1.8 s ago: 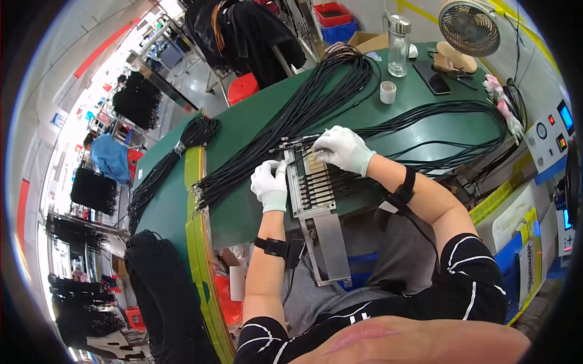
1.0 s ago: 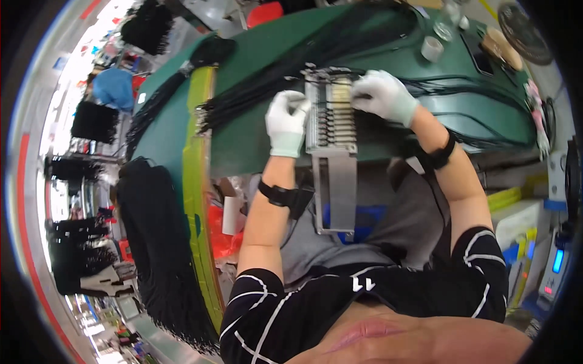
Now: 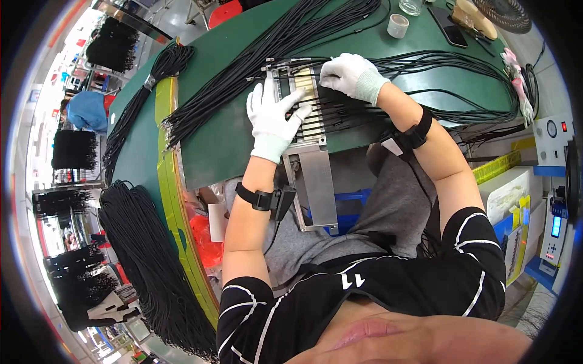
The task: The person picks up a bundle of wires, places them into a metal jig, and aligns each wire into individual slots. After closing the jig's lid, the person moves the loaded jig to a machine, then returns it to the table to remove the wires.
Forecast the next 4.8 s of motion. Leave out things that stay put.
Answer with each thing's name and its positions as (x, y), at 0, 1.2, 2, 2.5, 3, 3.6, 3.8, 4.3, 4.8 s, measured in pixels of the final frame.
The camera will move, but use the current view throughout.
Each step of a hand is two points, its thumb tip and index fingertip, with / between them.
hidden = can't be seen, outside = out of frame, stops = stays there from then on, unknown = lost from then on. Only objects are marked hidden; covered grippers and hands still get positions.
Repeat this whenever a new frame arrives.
black wire with connector: hidden (299, 94) (316, 84) (316, 84) (313, 84) (318, 89) hidden hidden hidden
black wire with connector: hidden hidden hidden hidden hidden hidden hidden (321, 70) (303, 99)
left hand: (307, 104)/(302, 92) (290, 97)/(284, 97) (269, 93)/(267, 93) (269, 94)/(269, 92) (269, 95)/(270, 92) (304, 106)/(302, 93) (300, 105)/(299, 94) (301, 109)/(299, 102) (288, 100)/(284, 100)
right hand: (324, 81)/(327, 77) (298, 101)/(301, 88) (324, 80)/(327, 77) (328, 78)/(328, 76) (326, 81)/(323, 77) (330, 91)/(326, 83) (333, 81)/(330, 70) (329, 67)/(330, 62) (306, 100)/(306, 90)

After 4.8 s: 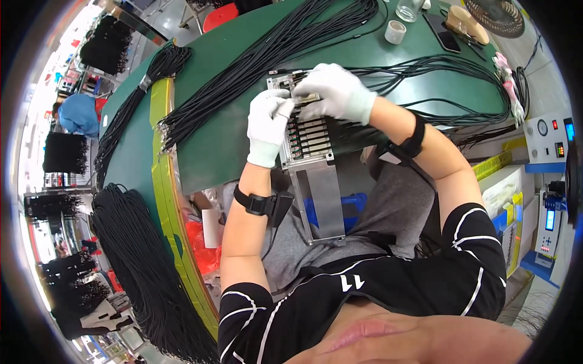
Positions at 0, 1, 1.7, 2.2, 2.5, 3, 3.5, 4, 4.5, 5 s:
black wire with connector: (302, 102) (313, 95) (314, 103) hidden hidden hidden hidden hidden hidden hidden
black wire with connector: hidden hidden hidden (316, 77) (300, 97) (307, 97) (307, 89) (310, 89) (315, 95) hidden
left hand: (288, 102)/(284, 102) (267, 101)/(264, 99) (307, 111)/(303, 99) (284, 98)/(278, 98) (294, 101)/(289, 104) (297, 102)/(292, 104) (272, 99)/(268, 103) (271, 96)/(273, 95) (311, 109)/(303, 95) (283, 90)/(276, 91)
right hand: (306, 103)/(306, 93) (323, 93)/(323, 87) (322, 87)/(325, 81) (324, 78)/(327, 71) (304, 103)/(304, 94) (307, 104)/(302, 95) (316, 88)/(319, 83) (319, 83)/(322, 80) (325, 78)/(327, 71) (329, 78)/(329, 72)

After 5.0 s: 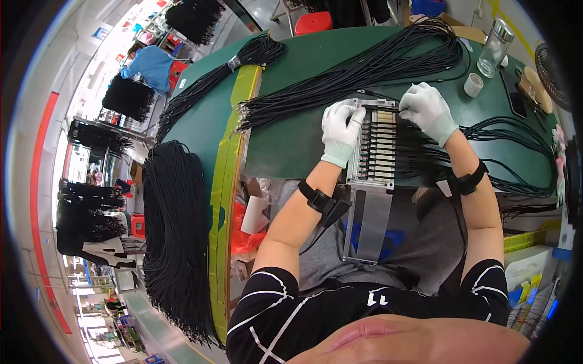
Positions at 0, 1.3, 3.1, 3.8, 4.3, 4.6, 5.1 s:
black wire with connector: (382, 96) (382, 96) (382, 96) (382, 96) (382, 96) (382, 96) (405, 100)
left hand: (364, 112)/(357, 111) (348, 110)/(346, 110) (376, 121)/(370, 121) (354, 108)/(350, 108) (346, 106)/(347, 104) (366, 115)/(363, 105) (357, 107)/(351, 103)
right hand: (407, 113)/(408, 108) (401, 112)/(403, 110) (383, 129)/(385, 121) (392, 119)/(392, 113) (399, 110)/(400, 107) (394, 111)/(395, 109) (407, 103)/(412, 98)

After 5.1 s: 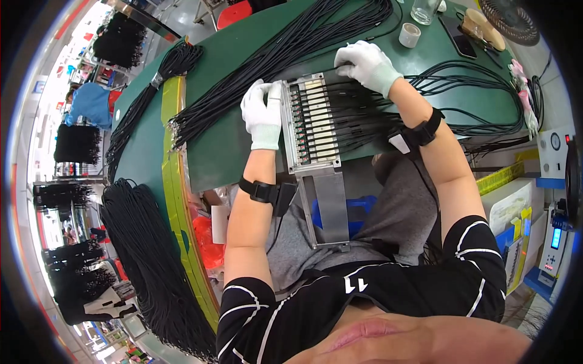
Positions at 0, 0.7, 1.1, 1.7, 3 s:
hinged metal jig lid: (326, 208) (326, 208) (326, 208) (326, 208) (307, 121)
left hand: (285, 91)/(279, 88) (274, 90)/(269, 92) (274, 90)/(273, 88) (275, 91)/(275, 88) (260, 120)/(262, 113)
right hand: (338, 71)/(342, 66) (332, 79)/(332, 73) (328, 77)/(330, 75) (327, 80)/(320, 77) (332, 147)/(315, 121)

